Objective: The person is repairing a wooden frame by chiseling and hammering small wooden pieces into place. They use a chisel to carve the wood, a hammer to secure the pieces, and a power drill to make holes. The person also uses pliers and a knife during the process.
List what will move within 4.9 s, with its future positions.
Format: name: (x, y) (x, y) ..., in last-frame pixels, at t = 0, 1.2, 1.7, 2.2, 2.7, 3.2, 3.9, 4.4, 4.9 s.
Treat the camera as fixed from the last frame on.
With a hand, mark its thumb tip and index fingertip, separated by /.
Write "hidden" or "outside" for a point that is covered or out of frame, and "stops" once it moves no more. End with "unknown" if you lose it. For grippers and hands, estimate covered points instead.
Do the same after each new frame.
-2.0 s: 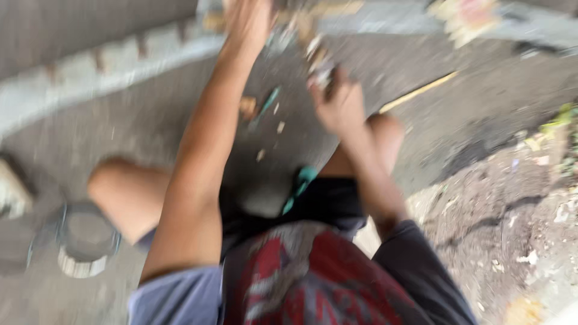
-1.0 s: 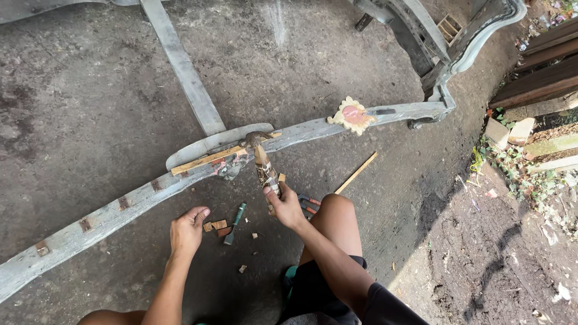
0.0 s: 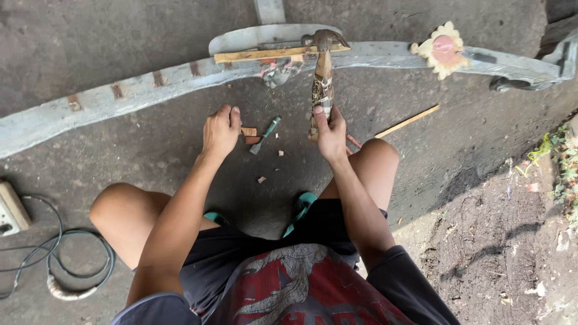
claw hammer with taped wooden handle: (322, 83) (329, 91) (362, 97) (363, 99) (373, 91) (375, 79) (375, 78) (381, 78) (394, 85)
left hand: (236, 108)/(232, 116) (218, 119)/(215, 123) (244, 121)/(244, 122) (285, 152)/(285, 152) (293, 135)/(293, 133) (323, 80)/(328, 73) (299, 107)/(291, 78) outside (262, 14)/(260, 12)
right hand: (317, 106)/(315, 109) (321, 111)/(327, 110) (358, 108)/(353, 109) (362, 104)/(356, 104) (369, 106)/(363, 107) (367, 99)/(359, 103) (366, 103)/(356, 108) (375, 104)/(365, 107) (389, 108)/(377, 112)

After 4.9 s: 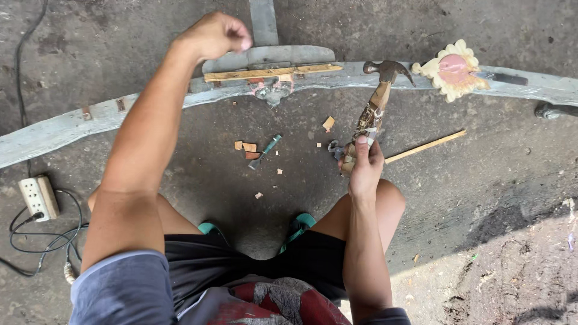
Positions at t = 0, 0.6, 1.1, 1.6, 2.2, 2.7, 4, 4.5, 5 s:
claw hammer with taped wooden handle: (372, 113) (362, 110) (343, 106) (338, 103) (334, 102) (325, 96) (320, 98) stops
left hand: (248, 44)/(248, 43) (302, 65)/(303, 42) (306, 64)/(310, 39) (305, 65)/(309, 40) (305, 68)/(309, 35) (307, 65)/(305, 34) (211, 109)/(206, 91) (201, 113)/(190, 90) (204, 117)/(189, 93)
right hand: (365, 136)/(357, 140) (354, 131)/(348, 137) (334, 130)/(335, 135) (329, 128)/(332, 136) (322, 126)/(332, 133) (316, 124)/(330, 123) (314, 124)/(330, 120) stops

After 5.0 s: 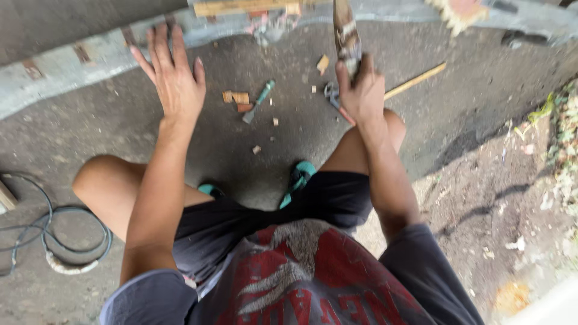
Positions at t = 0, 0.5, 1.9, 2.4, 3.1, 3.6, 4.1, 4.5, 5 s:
claw hammer with taped wooden handle: (347, 38) (343, 42) (321, 61) (329, 55) (316, 84) (313, 56) (317, 60) (332, 67) (360, 84)
left hand: (197, 65)/(177, 34) (198, 66)/(170, 32) (199, 70)/(175, 32) (202, 69)/(178, 32) (202, 73)/(177, 35) (202, 68)/(178, 30) (201, 67)/(178, 30) (227, 43)/(240, 8) outside
right hand: (340, 66)/(355, 61) (336, 67)/(353, 69) (303, 75)/(297, 73) (306, 69)/(314, 63) (293, 91)/(309, 82) (286, 75)/(301, 69) (290, 74)/(307, 68) (306, 80)/(323, 71) (331, 95)/(348, 82)

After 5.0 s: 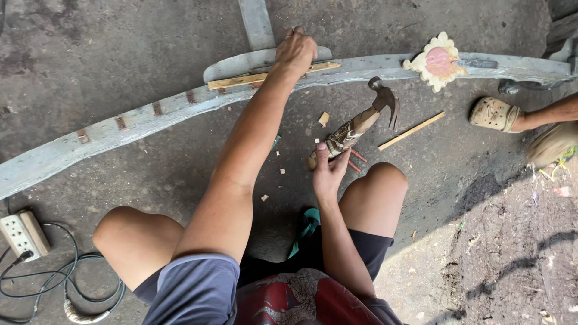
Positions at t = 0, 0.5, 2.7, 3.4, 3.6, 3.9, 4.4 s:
claw hammer with taped wooden handle: (349, 133) (342, 124) (324, 138) (338, 115) (330, 113) (332, 110) (324, 102)
left hand: (308, 51)/(307, 55) (199, 74)/(212, 66) (177, 52)/(176, 32) (183, 117)/(163, 96) (180, 118)/(166, 98) stops
right hand: (322, 144)/(338, 132) (318, 140)/(330, 134) (316, 160)/(324, 157) (322, 142)/(334, 146) (314, 131)/(319, 135) (314, 126)/(320, 132) (313, 127)/(328, 131)

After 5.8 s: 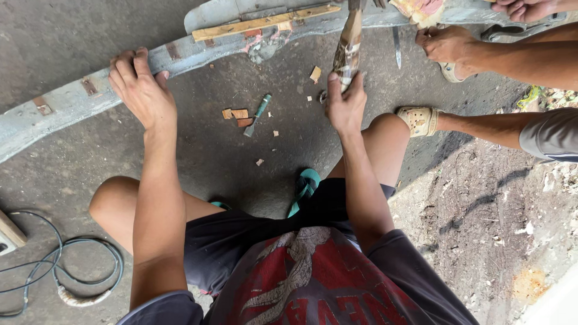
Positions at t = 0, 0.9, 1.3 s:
claw hammer with taped wooden handle: (347, 50) (325, 58) (368, 48)
right hand: (331, 73)/(339, 79) (319, 88)/(335, 85) (353, 75)/(365, 73)

